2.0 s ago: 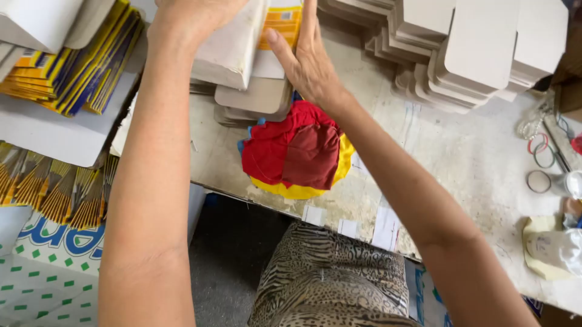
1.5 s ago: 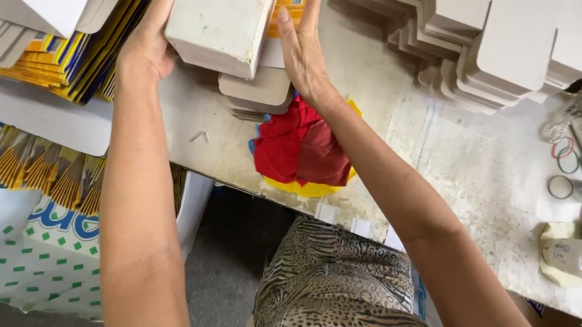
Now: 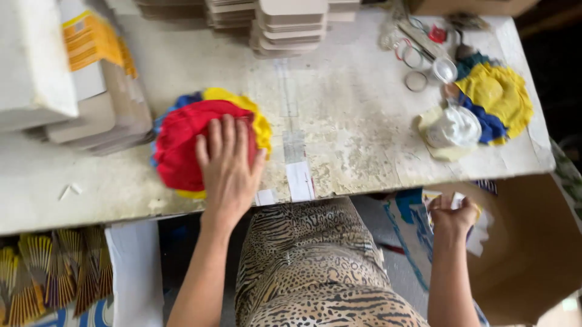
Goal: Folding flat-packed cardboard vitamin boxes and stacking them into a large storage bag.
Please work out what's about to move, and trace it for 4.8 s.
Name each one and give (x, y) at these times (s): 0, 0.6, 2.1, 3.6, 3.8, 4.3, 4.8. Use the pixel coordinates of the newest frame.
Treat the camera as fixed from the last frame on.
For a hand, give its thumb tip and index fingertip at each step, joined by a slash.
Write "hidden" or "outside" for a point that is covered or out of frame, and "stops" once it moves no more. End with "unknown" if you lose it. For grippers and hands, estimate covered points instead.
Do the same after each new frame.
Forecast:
red and yellow cloth pad: (209, 143) (224, 147) (261, 159) stops
smooth white rectangular block: hidden hidden hidden outside outside outside (225, 103)
left hand: (260, 149)/(234, 120) (273, 154)/(254, 128) (230, 145)/(214, 118) outside outside outside outside
right hand: (468, 192)/(472, 193) (456, 187)/(443, 175) (431, 202)/(445, 186) outside outside outside (218, 136)/(264, 67)

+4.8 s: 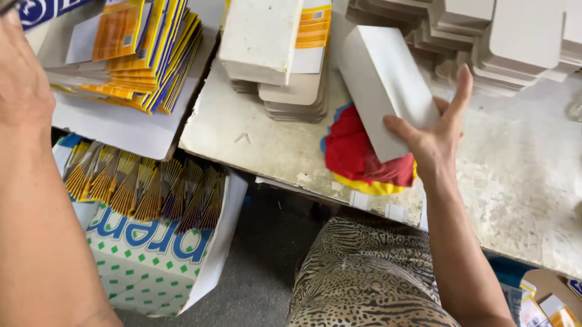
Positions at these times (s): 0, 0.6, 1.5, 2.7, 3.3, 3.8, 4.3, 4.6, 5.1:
smooth white rectangular block: (387, 89) (451, 66) stops
bundle of flat vitamin cartons: (45, 14) (421, 88) outside (577, 211) (577, 187) (576, 187) (565, 180) (563, 186) (564, 177)
left hand: (22, 57)/(13, 31) (342, 165)/(348, 128) (551, 184)/(547, 146) (545, 215)/(552, 157) (539, 200)/(553, 143) (538, 204)/(552, 149) (528, 205)/(524, 149) (528, 199)/(531, 148) (521, 195)/(525, 155)
right hand: (386, 124)/(465, 69) (353, 153)/(453, 88) outside outside (573, 218)/outside (573, 220)/outside (570, 219)/outside (565, 223)/outside (563, 222)/outside

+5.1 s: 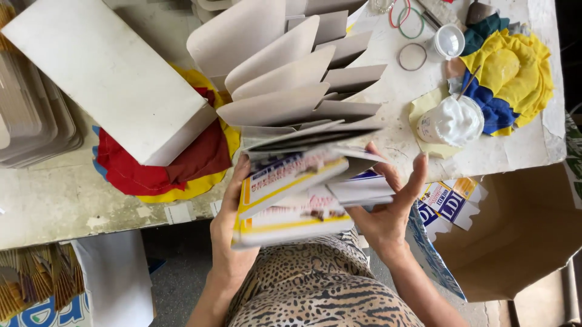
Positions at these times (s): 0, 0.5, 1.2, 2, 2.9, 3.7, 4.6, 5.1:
bundle of flat vitamin cartons: (305, 163) (300, 160) (295, 156) (275, 101) (339, 144) (262, 204) outside outside
left hand: (269, 204)/(244, 165) (244, 191)/(236, 157) (260, 200)/(227, 161) (265, 143)/(193, 110) (312, 195)/(269, 163) (210, 326)/(183, 249) (75, 318)/(33, 302) outside/(16, 312)
right hand: (341, 198)/(424, 159) (340, 192)/(423, 155) (335, 201)/(416, 164) (346, 81)/(431, 46) (380, 166)/(398, 126) (331, 214)/(331, 207) outside outside

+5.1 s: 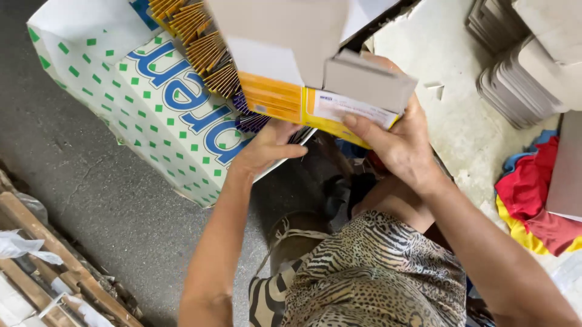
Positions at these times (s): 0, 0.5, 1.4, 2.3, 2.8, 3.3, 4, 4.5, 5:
bundle of flat vitamin cartons: (305, 73) (319, 175) (314, 151) (286, 127) (308, 104) (308, 104) hidden hidden hidden
left hand: (303, 150)/(304, 107) (302, 175)/(296, 146) (299, 131)/(306, 114) (271, 113)/(283, 102) outside unknown
right hand: (341, 125)/(358, 75) (334, 182)/(330, 86) (356, 160)/(328, 106) (304, 128)/(290, 107) outside outside outside outside outside

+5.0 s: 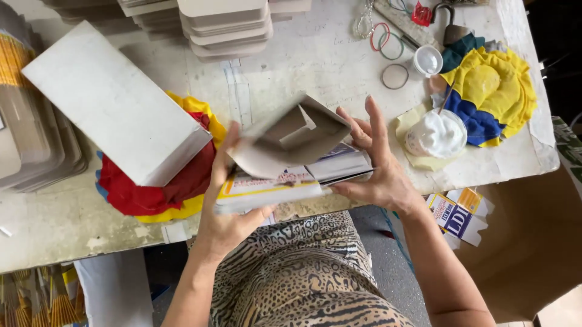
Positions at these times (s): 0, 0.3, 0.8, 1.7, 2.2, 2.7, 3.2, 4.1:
bundle of flat vitamin cartons: (296, 168) (290, 174) (289, 158) (286, 179) (287, 182) (288, 189) (276, 176) (277, 169)
left hand: (278, 205)/(237, 130) (280, 198)/(221, 141) (265, 196)/(234, 146) (255, 194)/(233, 140) (256, 198)/(236, 143) (262, 205)/(234, 149) (248, 211)/(226, 165) (247, 207)/(222, 161)
right hand: (332, 192)/(370, 100) (338, 193)/(398, 122) (331, 195)/(415, 128) (324, 202)/(389, 132) (329, 195)/(405, 130) (341, 201)/(406, 168) (329, 198)/(385, 162) (329, 202)/(386, 166)

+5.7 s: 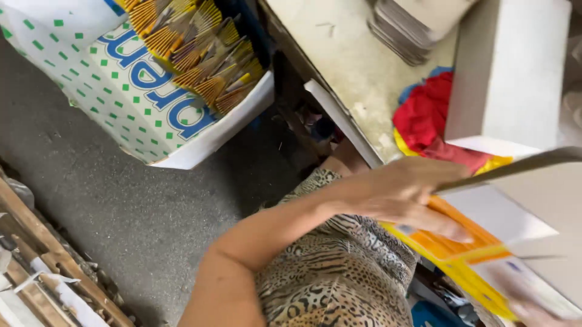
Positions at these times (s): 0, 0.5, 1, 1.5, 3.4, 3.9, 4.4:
bundle of flat vitamin cartons: (496, 232) (176, 31) (167, 61) (221, 94) (231, 92) (231, 92) hidden
left hand: (459, 242)/(473, 199) (167, 72)/(168, 55) (244, 116)/(241, 102) (237, 110)/(244, 94) unknown

